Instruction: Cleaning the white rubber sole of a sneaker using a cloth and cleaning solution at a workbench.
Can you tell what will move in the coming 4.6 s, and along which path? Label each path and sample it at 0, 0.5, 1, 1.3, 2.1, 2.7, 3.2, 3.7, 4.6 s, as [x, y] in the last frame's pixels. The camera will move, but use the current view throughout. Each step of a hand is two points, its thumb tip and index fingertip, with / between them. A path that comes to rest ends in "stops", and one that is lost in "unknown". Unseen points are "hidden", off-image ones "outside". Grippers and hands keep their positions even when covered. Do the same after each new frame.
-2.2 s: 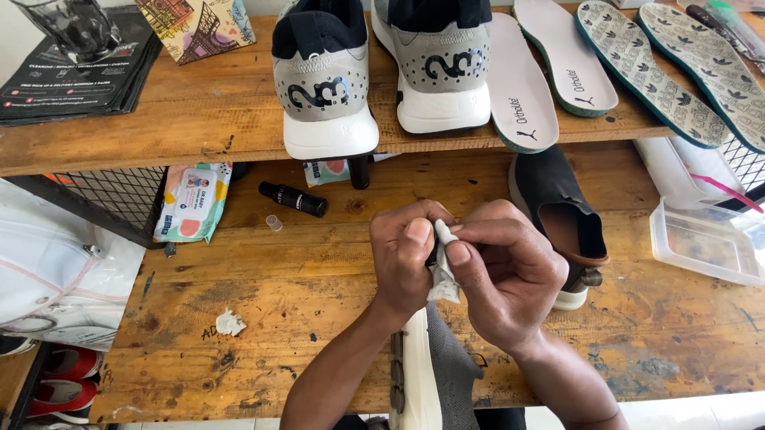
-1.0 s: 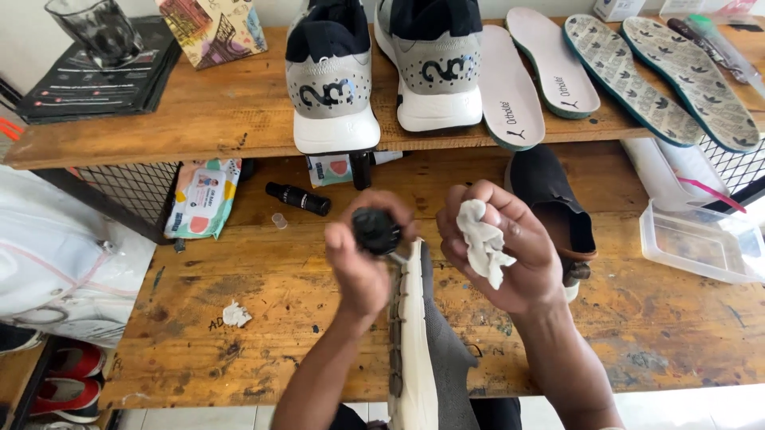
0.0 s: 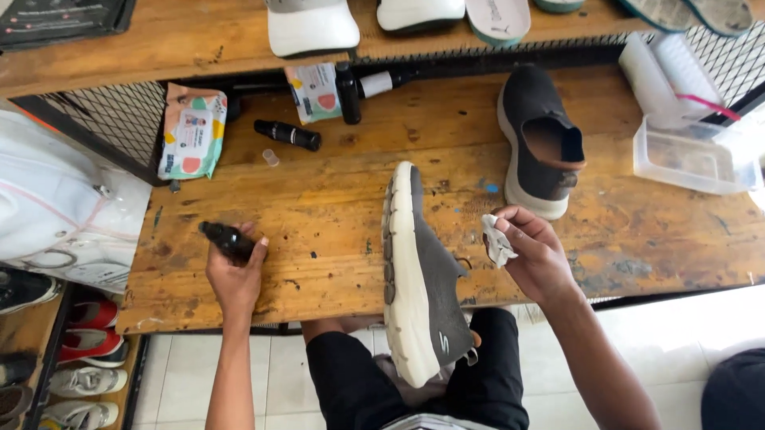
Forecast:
grey slip-on sneaker with white sole: [421, 277] [421, 277] [419, 264] [421, 251] [425, 225] [428, 219] stops
white cleaning cloth: [497, 241] [485, 281] [463, 297] [467, 283] [423, 263] [404, 279] [419, 274] [411, 264] [425, 286]
left hand: [265, 239]/[238, 223] [267, 258]/[194, 239] [448, 367]/[384, 292] [443, 333]/[385, 272] [427, 297]/[385, 246] [423, 304]/[388, 250] [427, 311]/[394, 255] [426, 305]/[394, 253] [427, 301]/[388, 252]
right hand: [504, 220]/[497, 222] [491, 265]/[485, 262] [476, 286]/[473, 283] [484, 270]/[478, 266] [426, 264]/[430, 255] [401, 275]/[401, 269] [406, 271]/[409, 271] [409, 269]/[409, 266] [398, 292]/[402, 289]

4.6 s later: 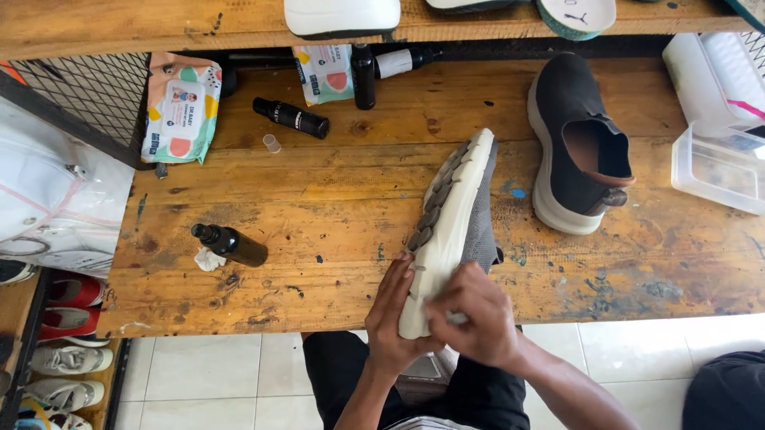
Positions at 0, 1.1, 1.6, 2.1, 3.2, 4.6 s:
white cleaning cloth: [452, 317] [441, 330] [427, 323] [443, 284] [443, 295] hidden
right hand: [420, 321]/[426, 320] [426, 328]/[432, 326] [420, 317]/[430, 317] [432, 280]/[441, 282] [427, 286]/[431, 285] [430, 291]/[433, 287]

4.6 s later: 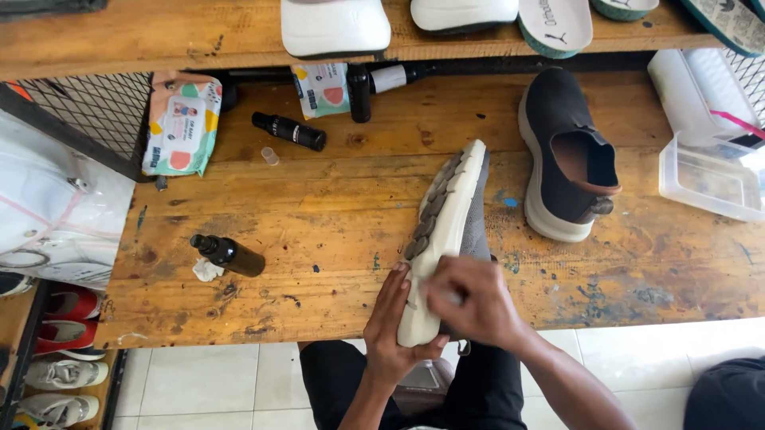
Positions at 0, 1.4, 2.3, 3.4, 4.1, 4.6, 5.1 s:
grey slip-on sneaker with white sole: [448, 236] [447, 236] [444, 237] [438, 250] [438, 257] stops
white cleaning cloth: hidden [431, 313] [442, 292] [460, 291] [468, 297] [434, 316] [444, 350]
left hand: [446, 341]/[406, 280] [447, 341]/[407, 279] [444, 340]/[402, 276] [448, 355]/[389, 266] [462, 335]/[369, 315] [457, 313]/[385, 325] [451, 324]/[375, 324]
right hand: [424, 298]/[427, 295] [424, 299]/[428, 296] [438, 295]/[435, 287] [470, 281]/[466, 273] [482, 288]/[474, 278] [434, 321]/[438, 310] [419, 335]/[431, 334]

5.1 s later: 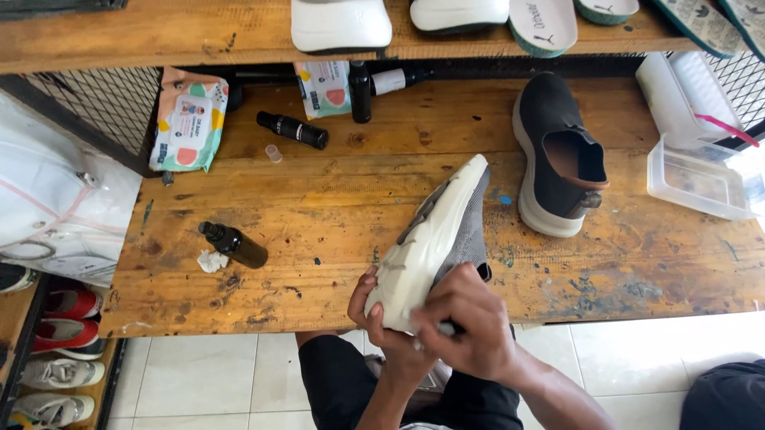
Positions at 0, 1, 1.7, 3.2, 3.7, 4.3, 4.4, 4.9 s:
grey slip-on sneaker with white sole: [438, 242] [452, 250] [465, 251] [460, 245] [460, 246] [461, 247] [458, 247] [455, 249]
white cleaning cloth: [440, 328] [465, 325] [486, 326] [459, 334] [474, 320] [492, 303] [490, 308] [478, 289]
left hand: [447, 309]/[374, 304] [445, 339]/[373, 280] [476, 344]/[445, 293] [469, 346]/[438, 290] [469, 346]/[438, 291] [467, 349]/[434, 294] [466, 350]/[433, 294] [458, 355]/[424, 295]
right hand: [416, 316]/[428, 313] [465, 311]/[472, 306] [454, 320]/[459, 310] [440, 332]/[449, 327] [454, 306]/[461, 304] [457, 295]/[466, 294] [458, 293]/[468, 292] [451, 290]/[463, 292]

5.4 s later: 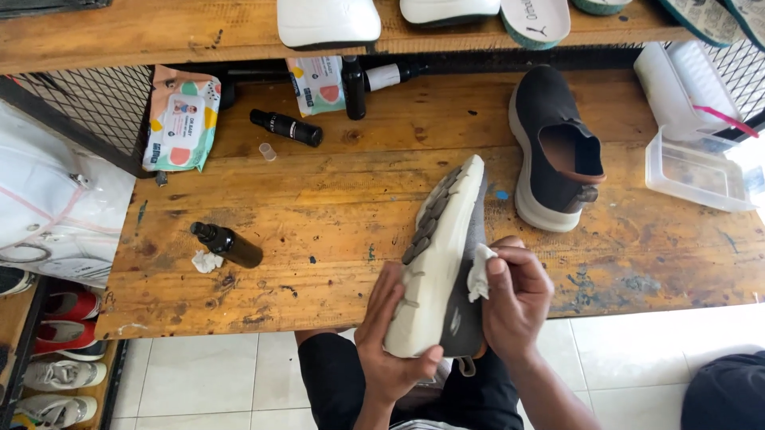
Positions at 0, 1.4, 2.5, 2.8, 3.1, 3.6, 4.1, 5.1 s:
grey slip-on sneaker with white sole: [445, 259] [431, 271] [440, 266] [440, 265] [437, 271] [435, 263] [435, 264] [429, 270]
white cleaning cloth: [479, 272] [449, 272] hidden hidden hidden [450, 235] [447, 243] [428, 259]
left hand: [440, 347]/[402, 281] [410, 340]/[393, 289] [421, 343]/[404, 293] [418, 342]/[401, 292] [418, 342]/[400, 293] [405, 340]/[388, 290] stops
right hand: [495, 265]/[488, 261] [426, 263]/[424, 269] [451, 245]/[433, 244] [458, 239]/[438, 244] [446, 257]/[433, 250] [456, 238]/[441, 240] [453, 242]/[443, 249] [429, 260]/[426, 261]

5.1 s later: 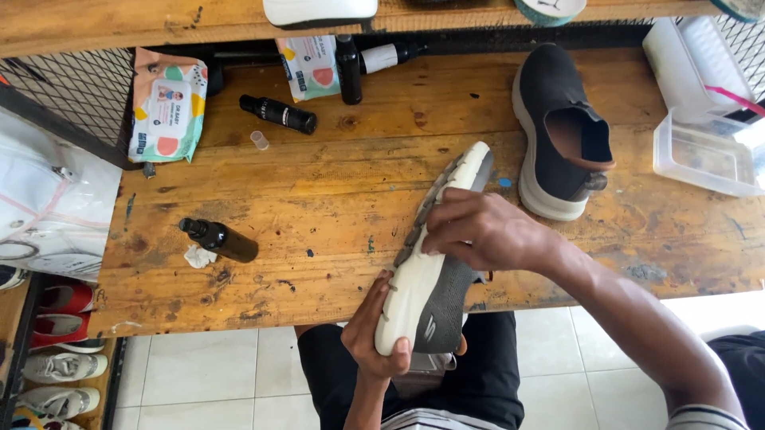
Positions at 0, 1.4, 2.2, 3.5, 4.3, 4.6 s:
grey slip-on sneaker with white sole: [430, 263] [427, 265] [440, 241] stops
right hand: [431, 253]/[428, 254] [426, 267]/[414, 258] [416, 295]/[402, 295] [416, 312]/[395, 300] [428, 310]/[407, 298] [427, 322]/[414, 315]

